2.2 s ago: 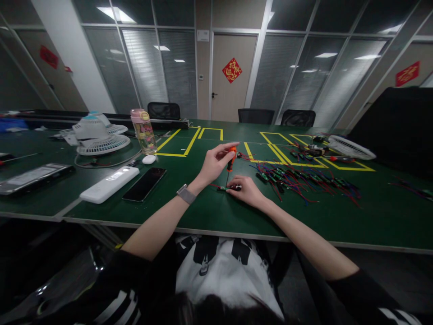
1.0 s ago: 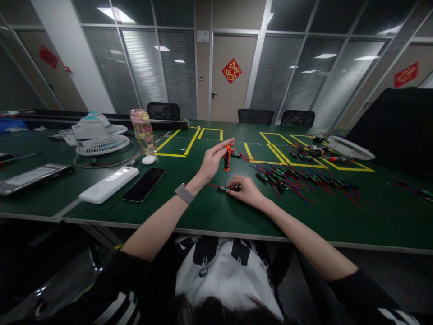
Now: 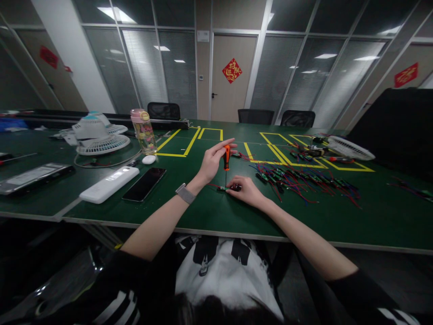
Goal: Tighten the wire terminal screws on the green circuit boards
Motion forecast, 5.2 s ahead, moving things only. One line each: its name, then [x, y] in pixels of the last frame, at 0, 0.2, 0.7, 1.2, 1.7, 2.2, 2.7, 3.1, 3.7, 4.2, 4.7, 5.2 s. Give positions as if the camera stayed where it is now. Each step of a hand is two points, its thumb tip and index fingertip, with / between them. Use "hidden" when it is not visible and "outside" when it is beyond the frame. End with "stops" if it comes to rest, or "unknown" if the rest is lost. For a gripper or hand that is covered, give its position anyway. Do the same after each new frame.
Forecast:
left hand: [226, 148]/[235, 141] [233, 152]/[234, 144] [234, 153]/[234, 143] [234, 152]/[236, 146] [232, 151]/[235, 147] [233, 152]/[235, 147] [234, 153]/[233, 146] [233, 152]/[233, 145] [234, 152]/[233, 148] [233, 150]/[235, 146] [228, 148]/[235, 143] [228, 148]/[236, 140]

